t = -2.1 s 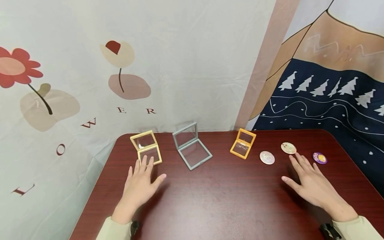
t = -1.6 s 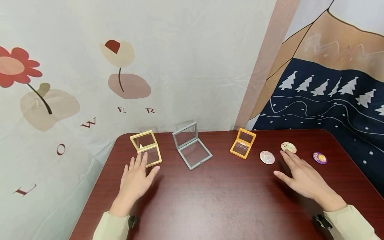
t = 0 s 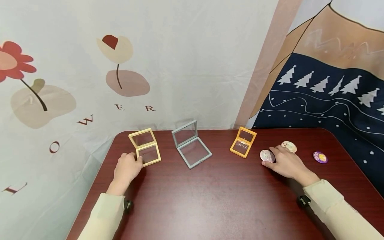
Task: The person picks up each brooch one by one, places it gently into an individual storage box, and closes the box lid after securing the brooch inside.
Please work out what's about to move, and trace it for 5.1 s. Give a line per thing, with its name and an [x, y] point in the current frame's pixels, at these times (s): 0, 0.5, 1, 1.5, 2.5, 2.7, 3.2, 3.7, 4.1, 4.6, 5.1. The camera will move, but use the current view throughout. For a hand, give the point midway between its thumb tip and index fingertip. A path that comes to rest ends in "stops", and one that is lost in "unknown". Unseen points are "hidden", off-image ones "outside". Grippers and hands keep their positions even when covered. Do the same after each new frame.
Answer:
pale yellow hinged display box: [146, 147] [146, 147] [146, 147] [145, 150] [147, 158] [148, 159] [149, 163] [149, 167] [151, 171] [153, 174] [156, 176]
round pale pink brooch: [267, 156] [266, 156] [267, 156] [270, 155] [267, 156] [264, 156] [257, 158] [249, 159] [242, 159] [231, 161] [217, 163]
left hand: [132, 159] [132, 162] [132, 163] [132, 166] [133, 173] [133, 175] [134, 180] [135, 184] [136, 188] [137, 191] [139, 193]
right hand: [262, 157] [261, 158] [262, 158] [265, 155] [261, 156] [259, 156] [251, 158] [243, 159] [236, 159] [225, 161] [210, 164]

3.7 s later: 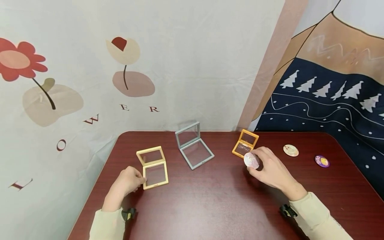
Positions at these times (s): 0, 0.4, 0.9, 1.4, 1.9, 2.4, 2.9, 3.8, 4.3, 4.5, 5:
pale yellow hinged display box: [153, 167] [155, 171] [157, 173] [159, 175] [162, 178] [163, 179] [165, 180] [166, 181] stops
round pale pink brooch: [251, 161] [244, 160] [233, 162] [220, 163] [208, 165] [199, 169] [191, 171] [174, 183] [170, 186] stops
left hand: [138, 183] [139, 187] [141, 190] [142, 192] [145, 194] [146, 196] [147, 196] [150, 195] stops
right hand: [245, 161] [238, 161] [227, 163] [213, 164] [202, 167] [193, 170] [184, 173] [168, 184] [164, 188] [164, 188] [164, 191]

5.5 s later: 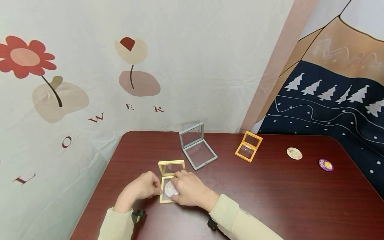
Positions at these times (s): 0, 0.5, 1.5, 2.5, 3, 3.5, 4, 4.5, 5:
pale yellow hinged display box: [172, 181] [172, 181] [173, 182] [172, 187] stops
right hand: [167, 191] [175, 174] [177, 164] [176, 183] [178, 196] [176, 199] [177, 200] [177, 201] [181, 203]

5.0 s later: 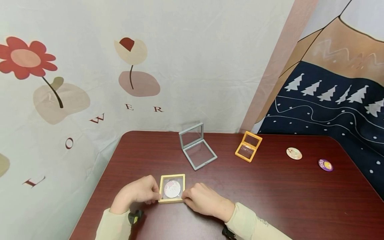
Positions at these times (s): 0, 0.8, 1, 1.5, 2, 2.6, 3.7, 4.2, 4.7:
left hand: [152, 201] [152, 201] [153, 201] [153, 201] [153, 201] [156, 183] [180, 154] [185, 162] [184, 163]
right hand: [180, 203] [183, 194] [192, 189] [222, 175] [253, 169] [274, 162] [284, 151] stops

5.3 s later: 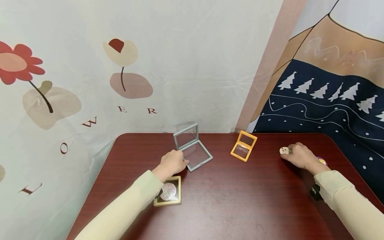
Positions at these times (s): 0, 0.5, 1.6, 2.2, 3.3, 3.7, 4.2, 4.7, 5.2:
gray hinged display box: [192, 147] [192, 147] [196, 151] [200, 155] [207, 163] [209, 167] stops
round cream patterned brooch: [285, 151] [287, 150] [289, 145] [277, 146] [248, 151] [239, 156] [226, 164] [216, 171] [210, 175]
left hand: [180, 164] [180, 164] [182, 168] [185, 171] [189, 179] [191, 182] stops
right hand: [282, 152] [284, 151] [284, 145] [271, 146] [243, 151] [233, 156] [219, 164] [209, 171] [204, 175]

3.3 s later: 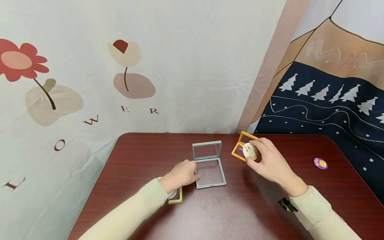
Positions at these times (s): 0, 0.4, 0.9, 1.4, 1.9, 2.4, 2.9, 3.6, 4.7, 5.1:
gray hinged display box: [209, 163] [211, 167] [211, 168] [211, 169] [211, 169] [212, 170] [211, 169] [212, 171] [213, 177] [213, 178]
round cream patterned brooch: [250, 151] [240, 157] [228, 164] [217, 171] [211, 175] [211, 177] stops
right hand: [244, 151] [234, 156] [221, 164] [211, 171] [205, 175] [204, 178] [215, 164] [219, 150] [222, 162] [223, 166]

